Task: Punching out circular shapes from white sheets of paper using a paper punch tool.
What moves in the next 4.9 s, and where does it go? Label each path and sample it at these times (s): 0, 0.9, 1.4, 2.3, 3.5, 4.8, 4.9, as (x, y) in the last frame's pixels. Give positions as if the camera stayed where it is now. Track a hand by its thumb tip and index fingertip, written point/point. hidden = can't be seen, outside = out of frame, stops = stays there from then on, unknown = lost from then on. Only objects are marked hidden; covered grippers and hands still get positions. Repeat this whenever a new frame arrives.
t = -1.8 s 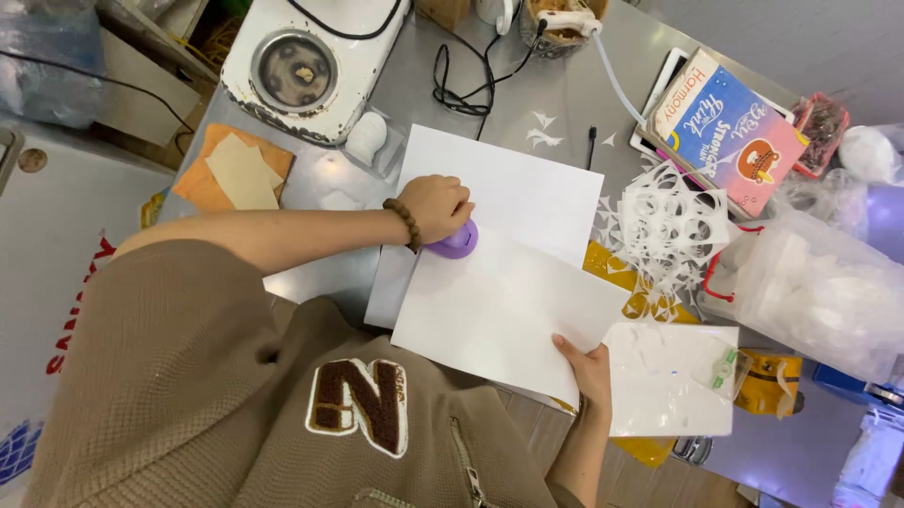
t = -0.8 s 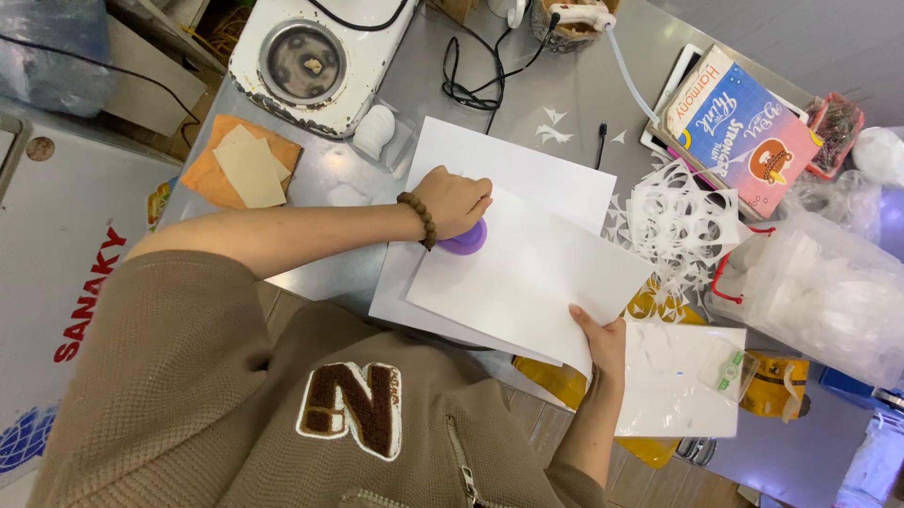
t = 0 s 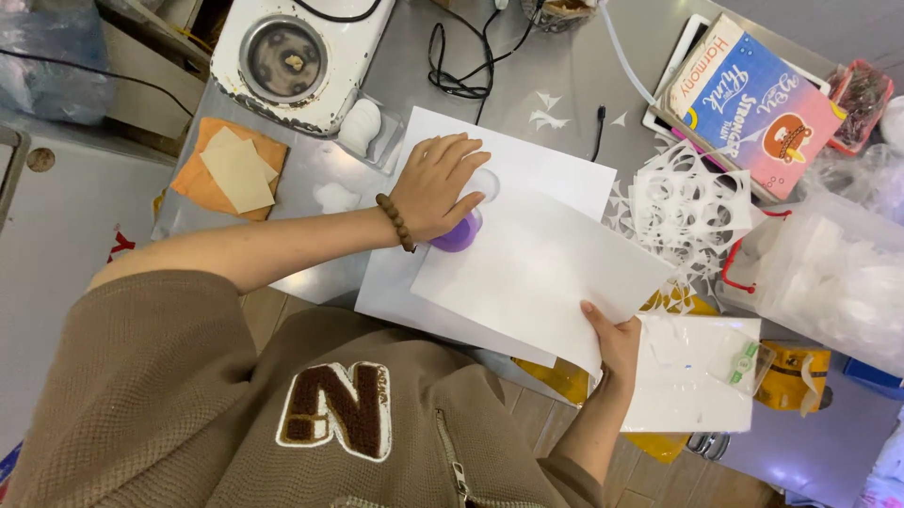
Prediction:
white paper sheet with circular holes: (541, 271) (543, 257) (544, 255) (546, 253) (558, 234) (573, 216) (574, 216)
left hand: (478, 194)/(481, 154) (470, 196)/(485, 168) (476, 193)/(489, 159) (475, 194)/(490, 162) (499, 193)/(505, 126) (506, 197)/(505, 134) (505, 197)/(503, 135)
right hand: (585, 305)/(592, 294) (585, 288)/(592, 280) (584, 289)/(597, 277) (588, 285)/(602, 271) (599, 281)/(612, 268) (604, 259)/(617, 247) (605, 257)/(617, 245)

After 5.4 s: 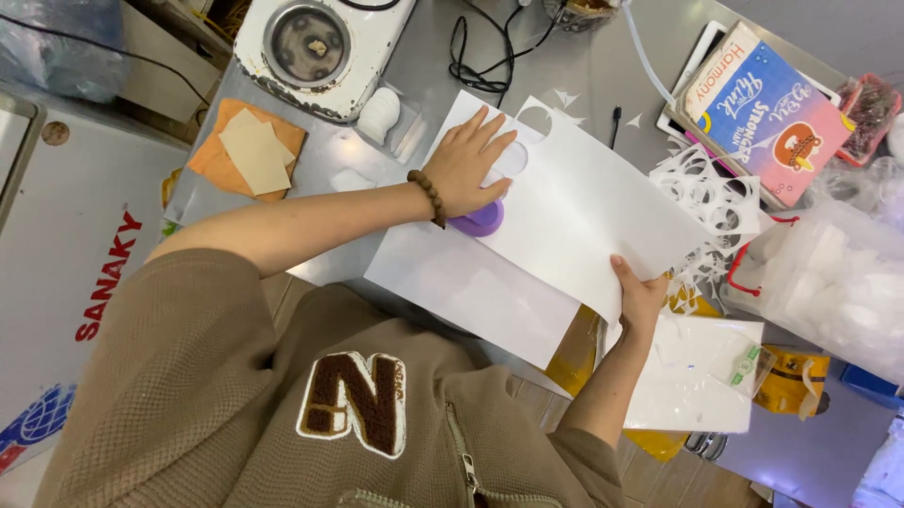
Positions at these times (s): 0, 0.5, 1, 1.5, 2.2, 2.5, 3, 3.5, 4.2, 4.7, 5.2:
purple paper punch: (473, 210) (513, 210) (513, 210) (513, 210) (551, 231) (542, 225) (536, 220) (539, 213) (538, 191) (531, 186) (527, 177)
white paper sheet with circular holes: (583, 210) (689, 266) (661, 226) (564, 259) (573, 303) (578, 295) (544, 283) (545, 267) (537, 267) (531, 270) (547, 255)
plain white backing paper: (503, 233) (503, 233) (503, 233) (503, 233) (552, 229) (543, 228) (541, 223) (542, 223) (546, 212) (552, 207) (552, 207)
left hand: (498, 179)/(517, 135) (504, 247)/(501, 243) (572, 254)/(579, 232) (511, 248)/(523, 223) (533, 218)/(558, 200) (523, 223)/(544, 200) (519, 226)/(530, 192) (519, 231)/(545, 185) (525, 227)/(510, 189) (515, 222)/(508, 192) (522, 218)/(545, 163)
right hand: (615, 256)/(629, 246) (688, 328)/(705, 321) (604, 313)/(612, 305) (578, 312)/(587, 296) (578, 354)/(588, 341) (583, 347)/(595, 334) (563, 328)/(572, 316) (560, 309)/(570, 295) (560, 306)/(568, 291) (558, 308)/(566, 292) (565, 296)/(572, 286)

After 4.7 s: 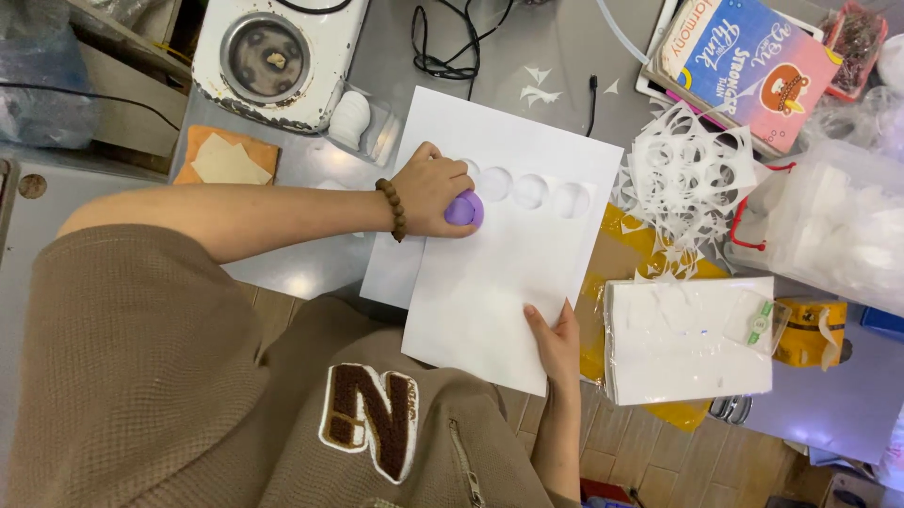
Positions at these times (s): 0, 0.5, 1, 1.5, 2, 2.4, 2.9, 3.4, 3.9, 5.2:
white paper sheet with circular holes: (499, 271) (514, 253) (518, 229) (520, 235) (522, 235) (536, 214) (539, 207) (538, 212) (563, 198) (558, 179)
left hand: (469, 229)/(458, 198) (475, 224)/(491, 165) (474, 228)/(492, 166) (478, 230)/(485, 188) (478, 234)/(475, 200) (484, 234)/(503, 181) (485, 233)/(500, 185) (472, 238)/(491, 201) (489, 248)/(522, 171) (485, 245)/(516, 175)
right hand: (528, 307)/(536, 289) (535, 294)/(544, 281) (537, 268)/(550, 251) (541, 276)/(551, 256) (542, 280)/(552, 263) (556, 260)/(568, 246) (558, 248)/(571, 229) (554, 256)/(565, 239) (577, 243)/(593, 226) (569, 222)/(583, 205)

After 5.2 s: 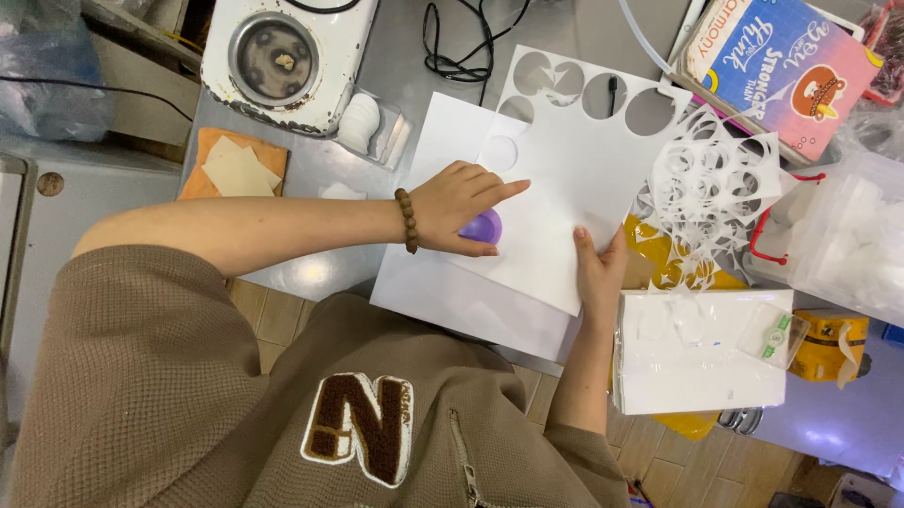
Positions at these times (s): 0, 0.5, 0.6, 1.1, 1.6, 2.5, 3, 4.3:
purple paper punch: (473, 224) (475, 226) (474, 229) (468, 219) (464, 243) (479, 253) (467, 258) hidden
white paper sheet with circular holes: (568, 183) (561, 184) (560, 186) (564, 188) (603, 230) (601, 239) (585, 236) (651, 310)
plain white backing paper: (500, 227) (500, 227) (500, 227) (500, 227) (500, 249) (510, 242) (501, 240) (489, 255)
left hand: (492, 253)/(524, 182) (487, 247)/(525, 186) (487, 245)/(522, 187) (485, 242)/(508, 186) (483, 266)/(469, 193) (506, 265)/(470, 241) (484, 270)/(460, 244) (523, 294)/(525, 270)
right hand: (579, 229)/(593, 210) (576, 226)/(589, 208) (574, 227)/(586, 209) (579, 235)/(598, 214) (578, 286)/(611, 278) (585, 294)/(604, 286) (571, 297)/(593, 285) (699, 436)/(709, 344)

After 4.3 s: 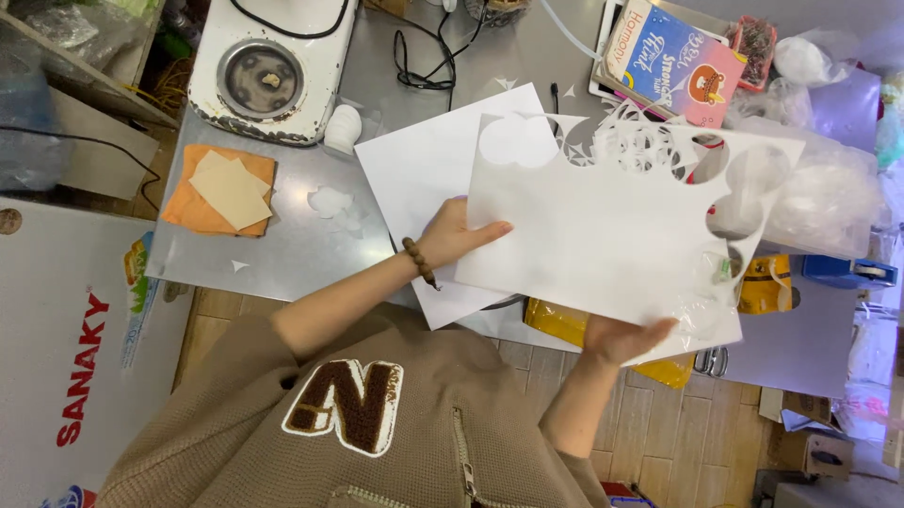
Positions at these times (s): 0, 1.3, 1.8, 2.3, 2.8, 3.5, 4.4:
white paper sheet with circular holes: (614, 226) (601, 235) (564, 225) (545, 217) (533, 221) (524, 180) (519, 175)
plain white backing paper: (473, 202) (500, 207) (500, 208) (493, 206) (492, 212) stops
left hand: (507, 229)/(505, 215) (482, 199)/(478, 166) (485, 204)/(478, 170) (485, 229)/(470, 194) (485, 230)/(469, 206) (506, 225)/(483, 174) (494, 218)/(480, 179)
right hand: (673, 321)/(667, 260) (561, 277)/(566, 268) (534, 266)/(528, 266) (521, 264)/(517, 262) (520, 268)/(513, 270) (521, 233)/(515, 239) (518, 230)/(511, 243)

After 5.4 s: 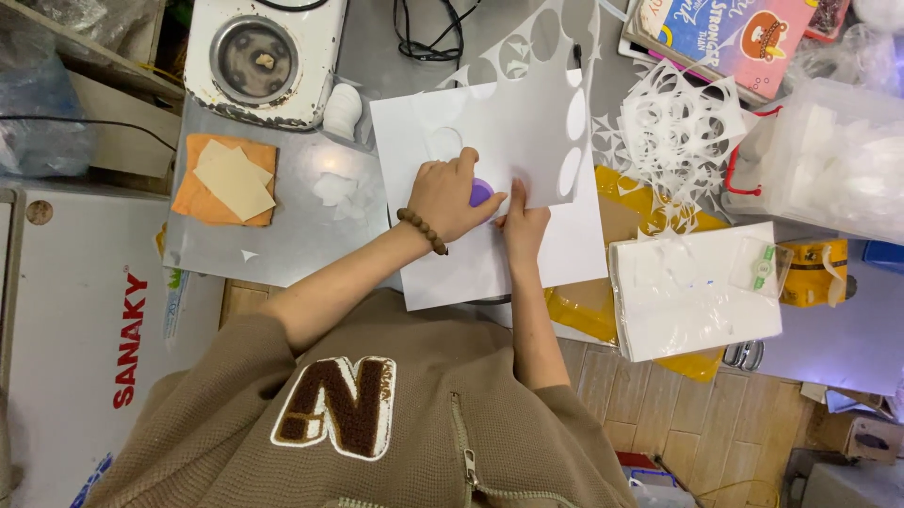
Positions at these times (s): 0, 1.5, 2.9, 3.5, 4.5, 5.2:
purple paper punch: (472, 196) (465, 204) (448, 200) (448, 200) (476, 194) (489, 199)
white paper sheet with circular holes: (511, 127) (492, 131) (592, 199) (558, 217) (573, 256) (544, 244)
left hand: (499, 199)/(472, 166) (481, 205)/(469, 183) (476, 219)/(447, 233) (459, 234)/(429, 243) (481, 209)/(487, 177) (499, 226)/(503, 165)
right hand: (517, 180)/(512, 178) (513, 183)/(515, 173) (670, 405)/(635, 268) (603, 317)/(602, 254) (545, 283)/(535, 273) (517, 279)/(525, 263)

